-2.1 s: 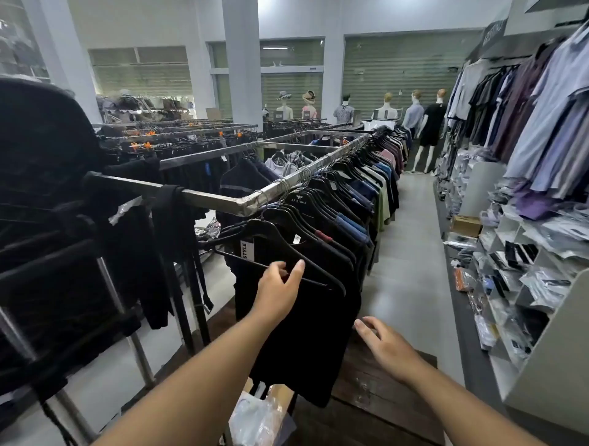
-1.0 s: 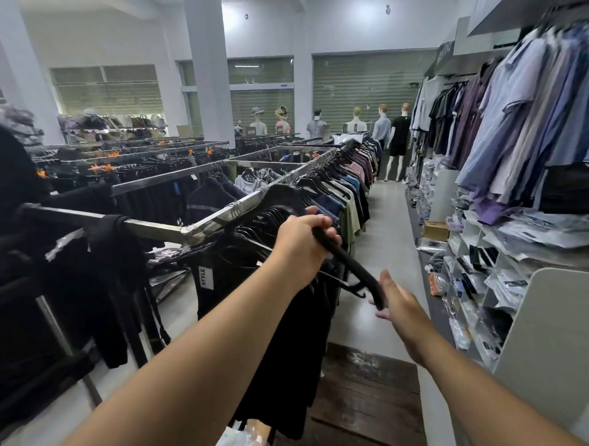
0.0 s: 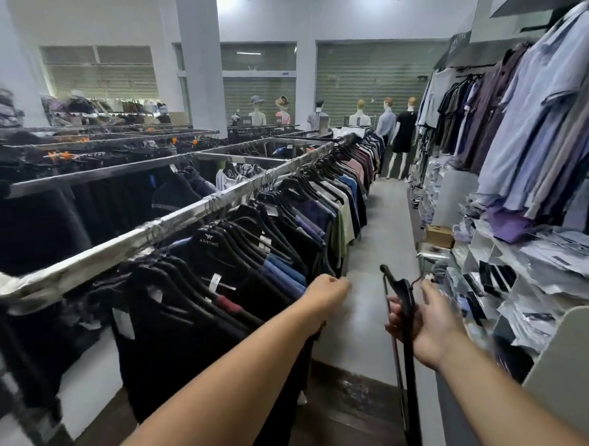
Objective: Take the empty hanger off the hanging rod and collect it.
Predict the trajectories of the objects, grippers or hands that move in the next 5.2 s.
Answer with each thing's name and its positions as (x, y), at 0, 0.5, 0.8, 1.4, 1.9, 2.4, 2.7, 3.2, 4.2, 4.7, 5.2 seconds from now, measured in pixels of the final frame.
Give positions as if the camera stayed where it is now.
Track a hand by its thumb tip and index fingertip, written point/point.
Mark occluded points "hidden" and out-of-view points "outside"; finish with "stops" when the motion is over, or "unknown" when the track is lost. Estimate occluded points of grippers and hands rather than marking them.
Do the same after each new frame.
black plastic hanger: (405, 322) (404, 287) (400, 273) (401, 265) (404, 264) (415, 276) (425, 273) (438, 270) (454, 251) (422, 223) (420, 214)
black plastic hanger: hidden (261, 222) (265, 223) (331, 184) (395, 238) (409, 268) (419, 274) (434, 270) (446, 243) (419, 223) (415, 213)
black plastic hanger: hidden hidden hidden (286, 207) (286, 207) (286, 207) (285, 211) (287, 212) (475, 204) (432, 194) (421, 187)
left hand: (352, 281)/(352, 294) (286, 230)/(263, 243) (289, 233)/(281, 238) (358, 198)/(351, 195) (400, 255)/(404, 246) (409, 258)/(401, 266) (305, 234)/(291, 241) (295, 235)/(289, 233) (440, 229)/(440, 237) (424, 211)/(414, 227) (353, 189)/(345, 192)
right hand: (420, 278)/(389, 299) (415, 258)/(388, 272) (411, 247)/(386, 260) (419, 231)/(390, 243) (428, 220)/(389, 236) (433, 234)/(397, 241) (444, 239)/(408, 247) (456, 239)/(417, 250) (474, 205)/(432, 215) (438, 197)/(414, 203) (433, 192)/(411, 198)

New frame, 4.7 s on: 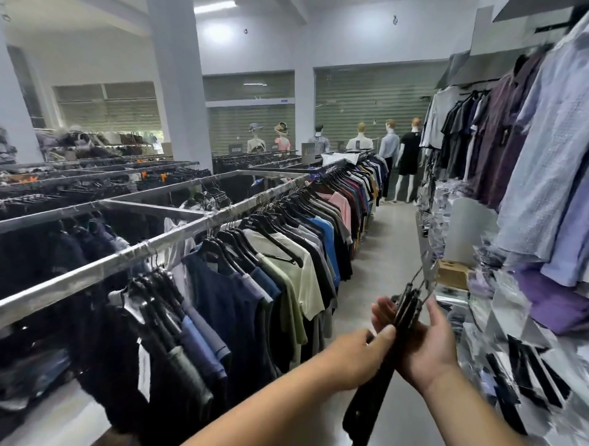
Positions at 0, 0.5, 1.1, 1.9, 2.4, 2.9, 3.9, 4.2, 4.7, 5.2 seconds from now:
black plastic hanger: (396, 345) (403, 300) (405, 259) (379, 251) (365, 251) (354, 254) (381, 247) (397, 235) (390, 229) (379, 222)
black plastic hanger: (390, 342) (396, 298) (401, 258) hidden hidden hidden hidden hidden hidden hidden
black plastic hanger: (388, 336) (392, 273) (408, 232) hidden hidden hidden hidden hidden hidden hidden
black plastic hanger: (269, 237) (266, 235) (260, 236) (316, 207) (304, 203) (297, 209) (374, 248) (389, 238) (383, 233) hidden
left hand: (394, 326)/(383, 347) (305, 251)/(297, 254) (294, 252)/(287, 252) (345, 219)/(335, 214) (328, 213)/(324, 209) (334, 222)/(320, 221) (372, 256)/(375, 252) (382, 239)/(383, 244) (327, 212)/(311, 215) (309, 215)/(299, 218)
right hand: (423, 291)/(380, 301) (423, 261)/(389, 271) (412, 232)/(384, 247) (391, 217)/(362, 232) (379, 215)/(350, 231) (368, 219)/(339, 236) (391, 217)/(367, 227) (401, 213)/(386, 221) (393, 210)/(379, 220) (385, 204)/(368, 213)

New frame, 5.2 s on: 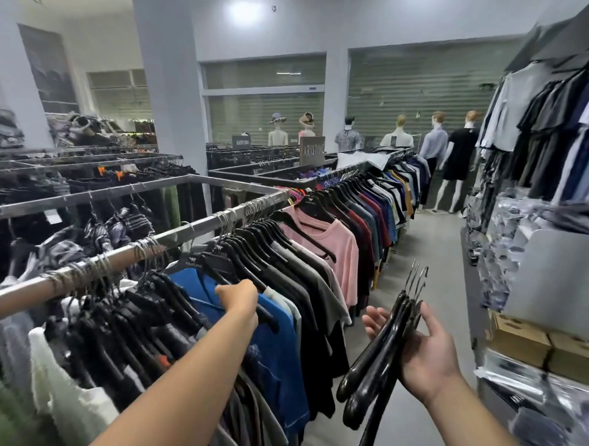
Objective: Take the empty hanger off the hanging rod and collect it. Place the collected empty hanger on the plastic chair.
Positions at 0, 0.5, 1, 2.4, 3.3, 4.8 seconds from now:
black plastic hanger: (398, 345) (402, 318) (427, 300) (422, 262) (418, 247) outside
black plastic hanger: (216, 276) (293, 230) (404, 252) (416, 260) hidden hidden
black plastic hanger: (299, 230) (299, 230) (299, 230) (297, 228) (402, 206) hidden
left hand: (246, 290)/(230, 290) (324, 254)/(323, 244) (404, 267)/(420, 267) (326, 234)/(307, 243) (399, 229)/(407, 227) (137, 389)/(86, 369)
right hand: (418, 299)/(372, 310) (419, 273)/(378, 289) (446, 252)/(402, 267) (432, 234)/(407, 245) (431, 215)/(402, 225) outside

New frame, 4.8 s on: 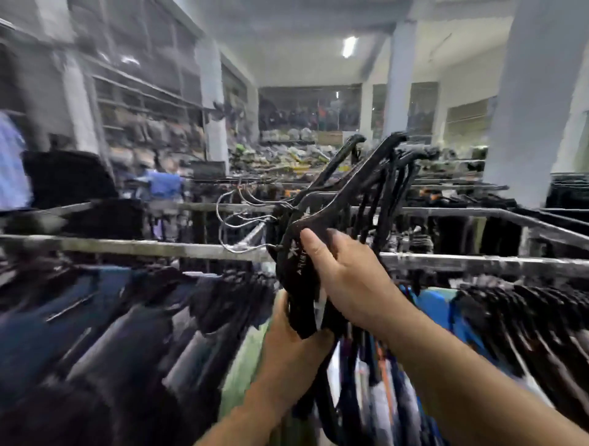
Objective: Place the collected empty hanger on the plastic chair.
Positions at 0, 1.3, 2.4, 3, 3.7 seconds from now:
black plastic hanger: (313, 235) outside outside outside outside
left hand: (338, 331)/(324, 301) outside outside outside outside
right hand: (301, 229)/(306, 242) outside outside outside outside

